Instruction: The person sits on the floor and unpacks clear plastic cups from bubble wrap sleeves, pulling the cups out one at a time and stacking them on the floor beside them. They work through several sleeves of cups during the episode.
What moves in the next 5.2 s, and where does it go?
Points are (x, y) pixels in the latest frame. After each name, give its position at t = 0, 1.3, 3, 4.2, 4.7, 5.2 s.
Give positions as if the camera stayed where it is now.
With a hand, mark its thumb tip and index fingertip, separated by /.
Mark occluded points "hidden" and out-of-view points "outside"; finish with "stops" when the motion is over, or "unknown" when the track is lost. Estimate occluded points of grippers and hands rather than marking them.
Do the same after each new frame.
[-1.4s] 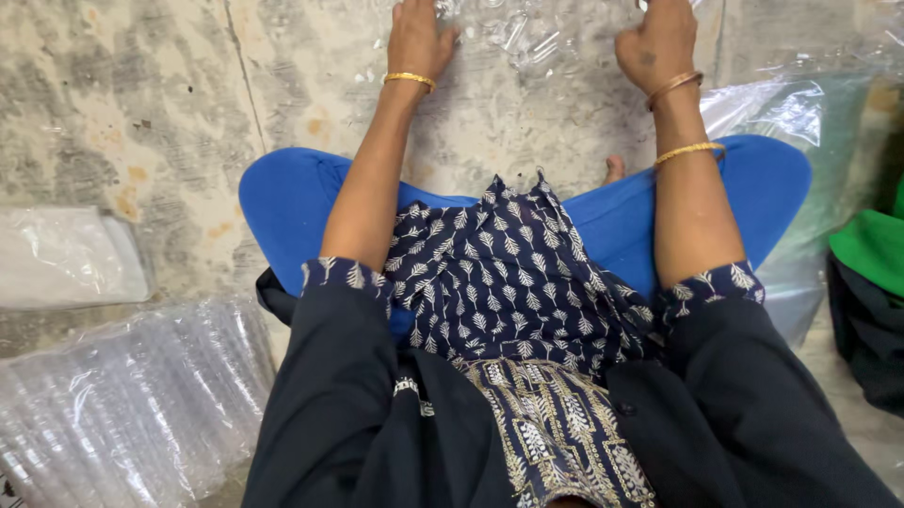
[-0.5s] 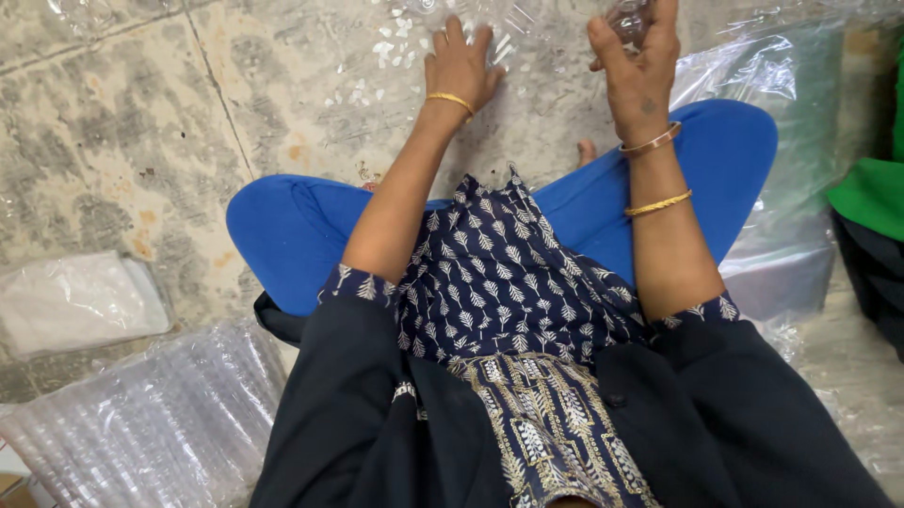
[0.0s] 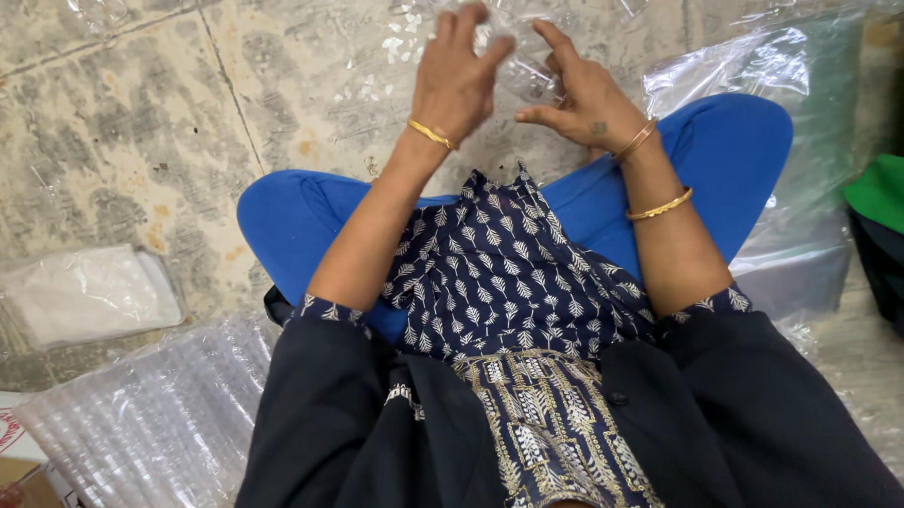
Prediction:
stack of clear plastic cups: (527, 68) (554, 50) (584, 42) (668, 45) (630, 34) (550, 32)
left hand: (479, 70)/(502, 44) (490, 5)/outside (519, 27)/outside unknown
right hand: (524, 119)/(543, 28) (538, 51)/(553, 17) outside/(573, 1) (746, 9)/(690, 5) outside (594, 36)/(544, 34)

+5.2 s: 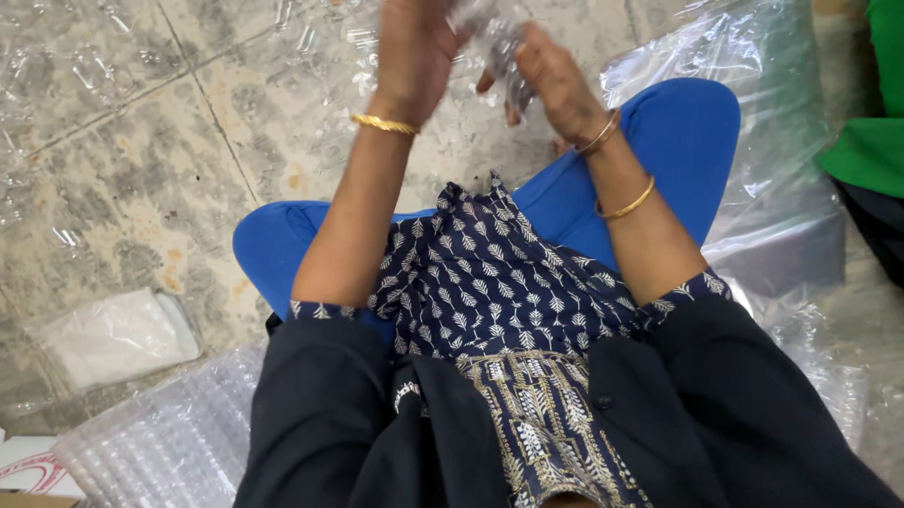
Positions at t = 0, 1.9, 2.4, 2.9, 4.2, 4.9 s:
stack of clear plastic cups: (501, 49) (382, 122) (388, 115) (383, 117) (434, 116) (466, 98)
clear plastic bag: hidden hidden hidden (795, 144) (456, 92) (416, 146)
left hand: outside (425, 188)/(407, 158) (429, 181)/(411, 151) (459, 191)/(443, 161) (389, 200)/(357, 170) (454, 176)/(439, 150)

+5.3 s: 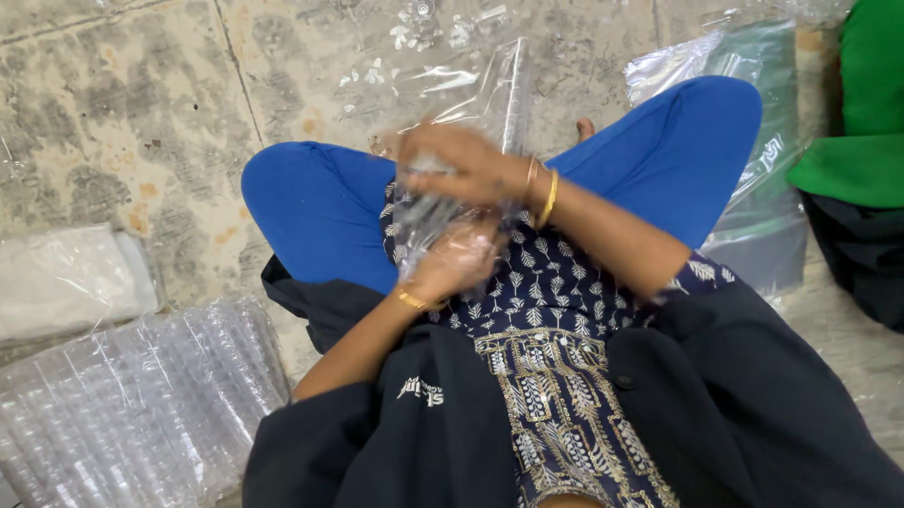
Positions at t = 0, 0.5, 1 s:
stack of clear plastic cups: (511, 106) (519, 130) (527, 152)
clear plastic bag: (459, 134) (489, 150) (489, 150)
left hand: (502, 248)/(502, 223) (444, 23)/outside outside
right hand: (422, 197)/(410, 166) (484, 62)/(457, 31) (483, 59)/(493, 11)

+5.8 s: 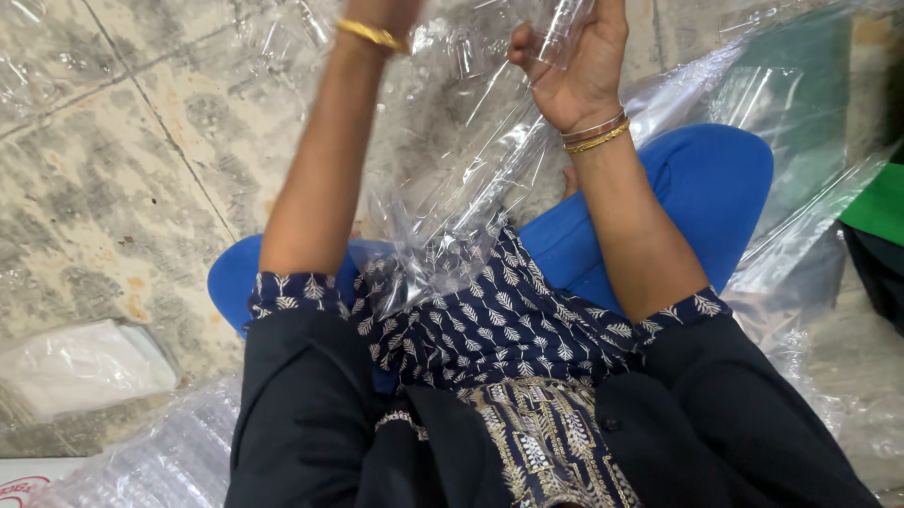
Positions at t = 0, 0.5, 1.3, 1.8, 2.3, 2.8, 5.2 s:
clear plastic bag: (466, 176) (466, 176) (466, 176) (466, 176) (486, 109) (450, 131) (519, 158)
stack of clear plastic cups: (562, 31) (565, 15) (487, 79) (359, 215) (322, 224) (469, 120) (550, 116)
right hand: outside outside (523, 49)/(467, 55) (454, 165)/(440, 122) (491, 146)/(456, 123) (411, 221)/(352, 200) unknown

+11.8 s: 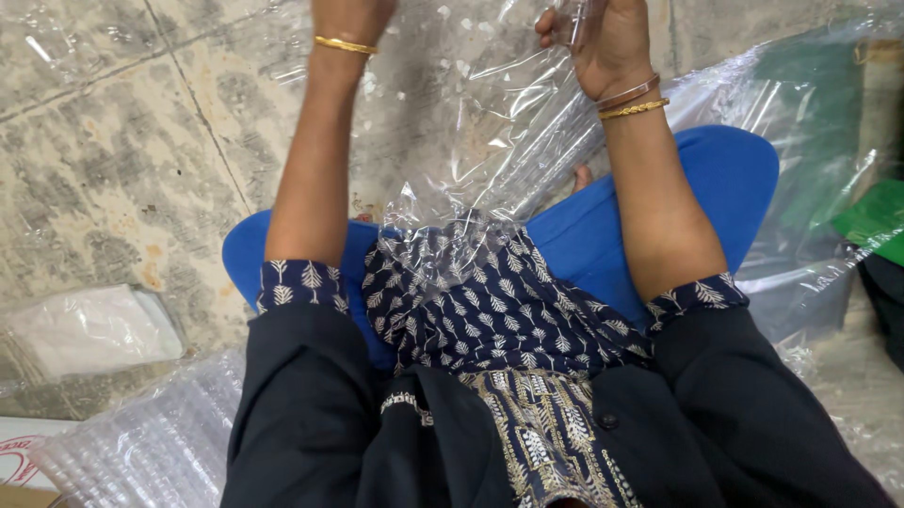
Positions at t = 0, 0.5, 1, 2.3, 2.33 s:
clear plastic bag: (494, 148) (494, 148) (494, 148) (568, 81) (569, 82)
stack of clear plastic cups: (576, 21) (557, 24) (472, 43) (387, 137) (395, 135)
right hand: outside outside (496, 41)/(477, 49) (496, 116)/(453, 76) (494, 119)/(449, 78)

